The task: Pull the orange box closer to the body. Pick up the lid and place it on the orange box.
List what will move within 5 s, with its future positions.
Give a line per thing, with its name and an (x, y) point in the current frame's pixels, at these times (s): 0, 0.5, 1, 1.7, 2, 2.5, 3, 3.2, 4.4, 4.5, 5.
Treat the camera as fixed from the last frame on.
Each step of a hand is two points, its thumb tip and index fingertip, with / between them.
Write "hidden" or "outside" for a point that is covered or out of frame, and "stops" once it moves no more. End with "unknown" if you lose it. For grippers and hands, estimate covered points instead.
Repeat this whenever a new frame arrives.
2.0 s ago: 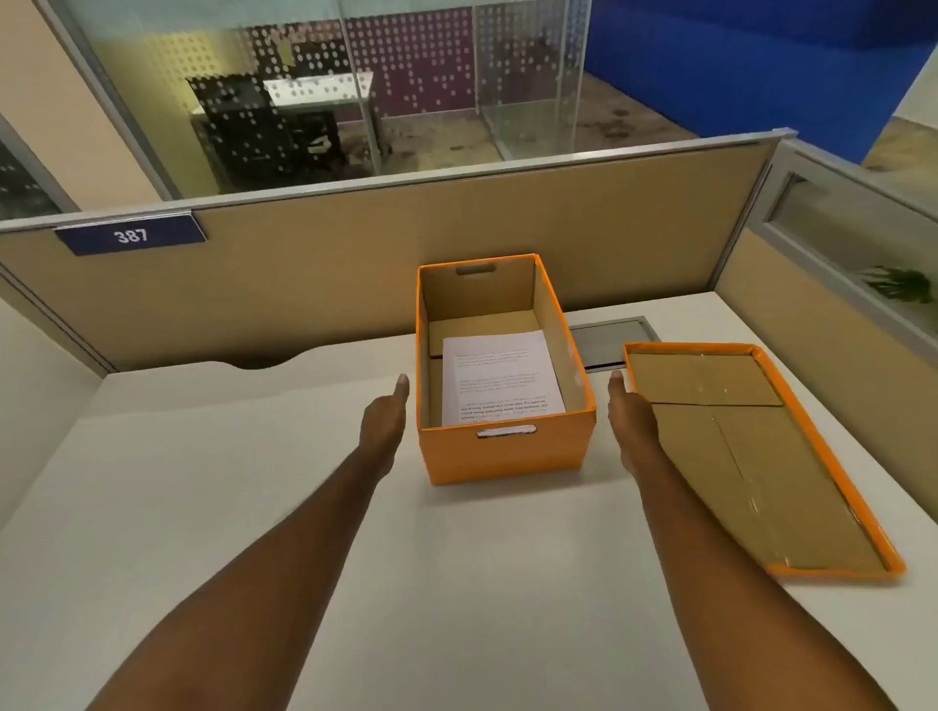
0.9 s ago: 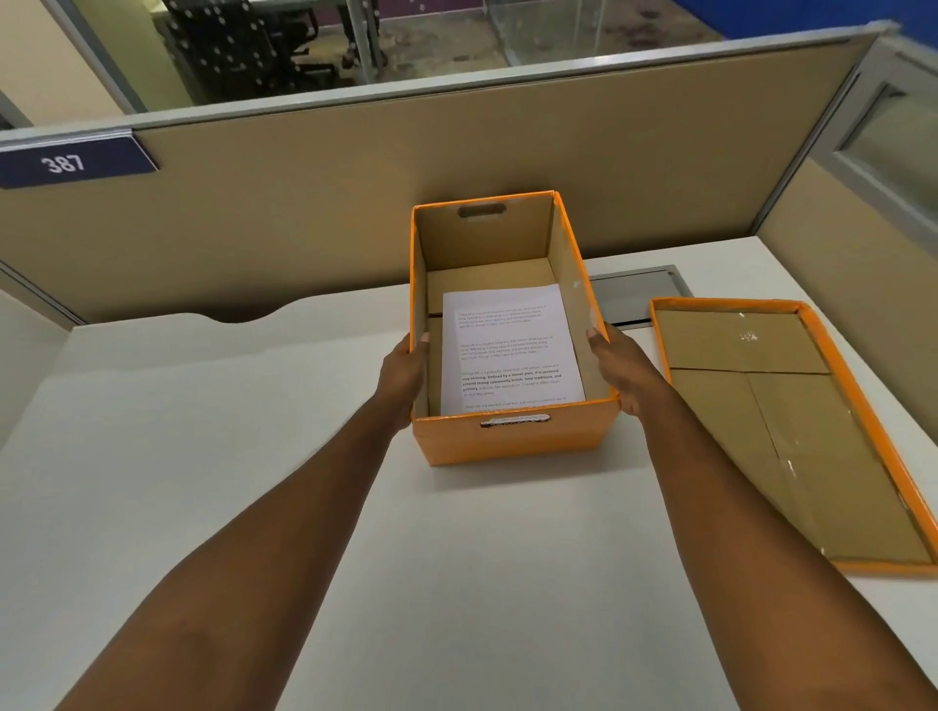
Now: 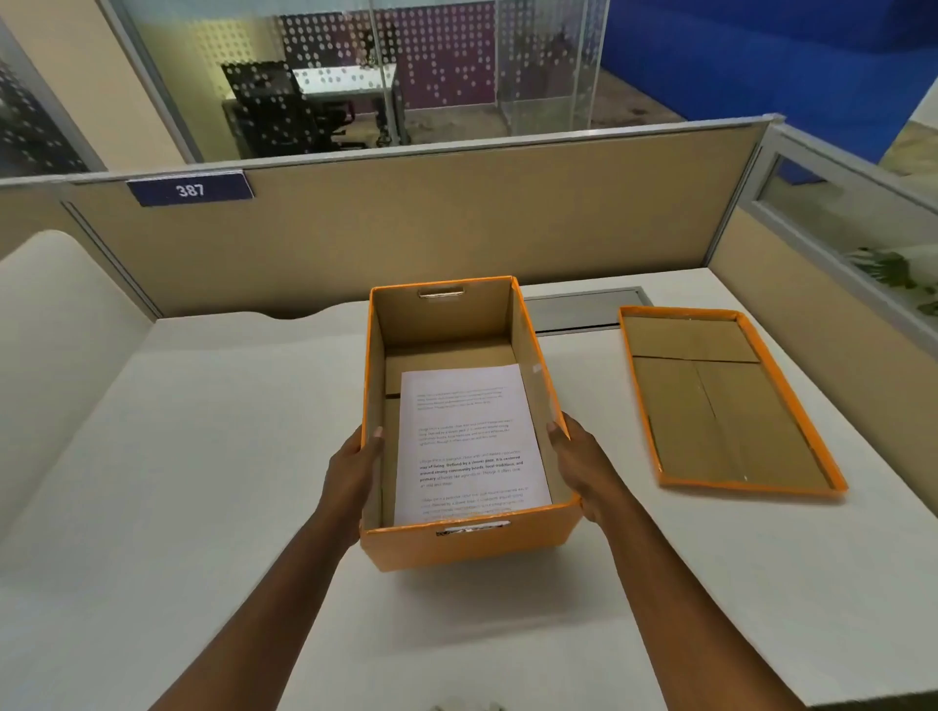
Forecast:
orange cardboard box: (462, 425) (437, 486) (437, 488) (435, 487) (432, 474) stops
orange box lid: (718, 396) (718, 396) (718, 396) (718, 396) (718, 396) (718, 396) (718, 396) (714, 397) (678, 363) (671, 357) (621, 330)
left hand: (380, 426)/(374, 424) (343, 504)/(340, 494) (348, 512)/(344, 502) (356, 514)/(330, 510) (451, 463)/(443, 444) (642, 405)/(633, 425) (651, 414)/(640, 421) (660, 417)/(646, 426) (588, 402)/(591, 415) (586, 395)/(588, 413) (602, 291)/(605, 329)
right hand: (546, 417)/(543, 411) (531, 488)/(530, 471) (530, 493)/(529, 476) (529, 494)/(531, 476) (563, 473)/(576, 469) (669, 424)/(686, 432) (763, 404)/(792, 406) (773, 414)/(807, 413) (761, 343)/(747, 344) (751, 320)/(737, 304) (643, 305)/(651, 276)

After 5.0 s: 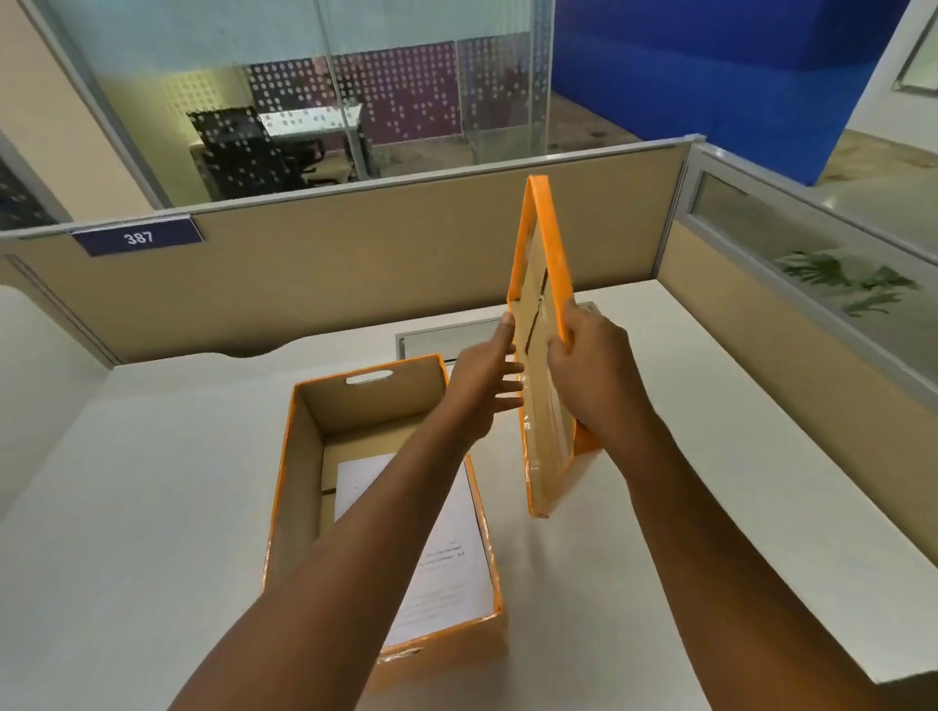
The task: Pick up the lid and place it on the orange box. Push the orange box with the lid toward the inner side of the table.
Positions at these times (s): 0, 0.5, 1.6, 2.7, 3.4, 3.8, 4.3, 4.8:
orange box lid: (545, 349) (484, 325) (364, 479) (371, 479) (377, 481) (374, 490) stops
left hand: (515, 314)/(526, 350) (495, 311)/(496, 313) (255, 472)/(251, 468) (270, 476)/(277, 473) (302, 495)/(286, 482) (298, 520)/(288, 493) (309, 550)/(289, 501) (292, 533)/(265, 510)
right hand: (550, 326)/(558, 298) (471, 355)/(502, 306) (438, 458)/(472, 437) (437, 472)/(477, 455) (442, 475)/(480, 464) (442, 490)/(481, 477) (448, 503)/(482, 489) (454, 512)/(494, 484)

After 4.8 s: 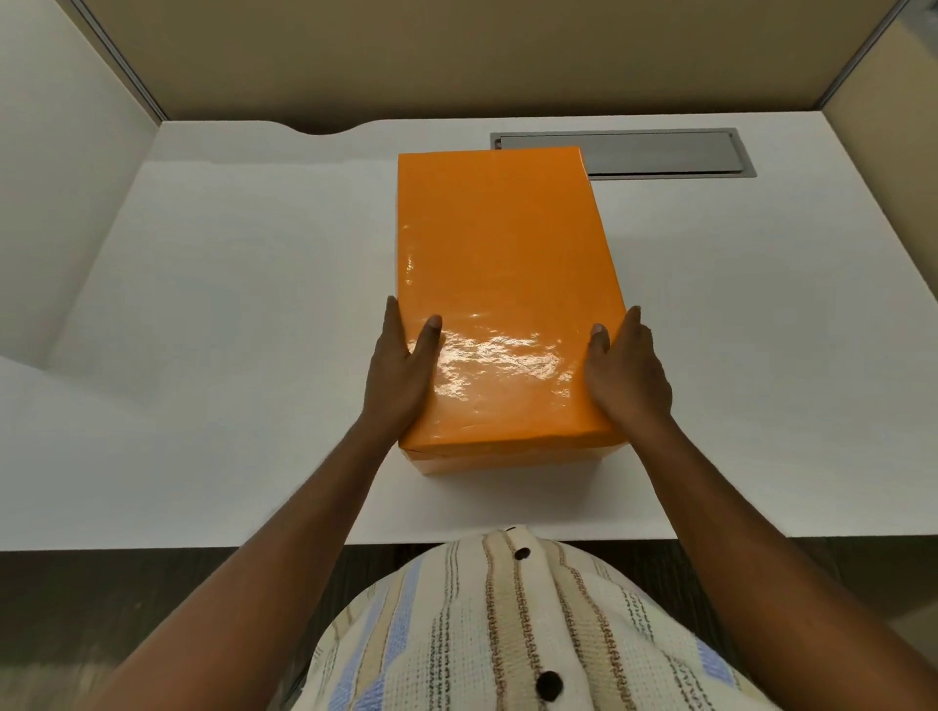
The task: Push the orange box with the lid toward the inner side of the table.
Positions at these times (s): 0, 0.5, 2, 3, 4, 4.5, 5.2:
orange cardboard box: (504, 330) (504, 330) (504, 330) (504, 330) (507, 325) (495, 319) (251, 174)
orange box lid: (504, 293) (505, 294) (512, 298) (512, 290) (519, 286) (492, 278) (208, 108)
left hand: (437, 317)/(395, 292) (438, 316)/(397, 288) (443, 185)/(411, 162) (421, 179)/(393, 169) (425, 314)/(404, 290) (390, 300)/(376, 274) (101, 131)/(102, 112)
right hand: (599, 326)/(638, 307) (599, 326)/(641, 304) (566, 175)/(587, 150) (598, 173)/(612, 157) (633, 300)/(627, 280) (589, 295)/(596, 272) (308, 130)/(342, 116)

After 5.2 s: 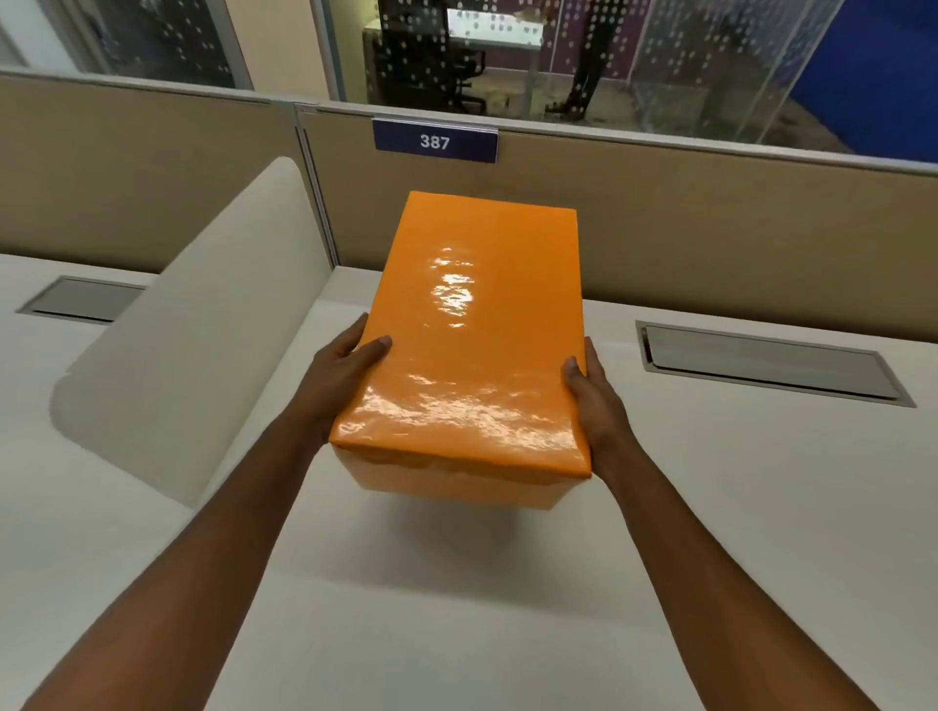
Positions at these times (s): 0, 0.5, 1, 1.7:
orange cardboard box: (472, 367) (390, 323) (359, 323) (351, 311)
orange box lid: (476, 323) (387, 280) (356, 284) (352, 276)
left hand: (384, 334)/(375, 309) (305, 283)/(300, 271) (282, 286)/(275, 278) (281, 278)/(270, 279)
right hand: (570, 358)/(586, 338) (461, 297)/(481, 289) (424, 297)/(445, 293) (405, 291)/(428, 287)

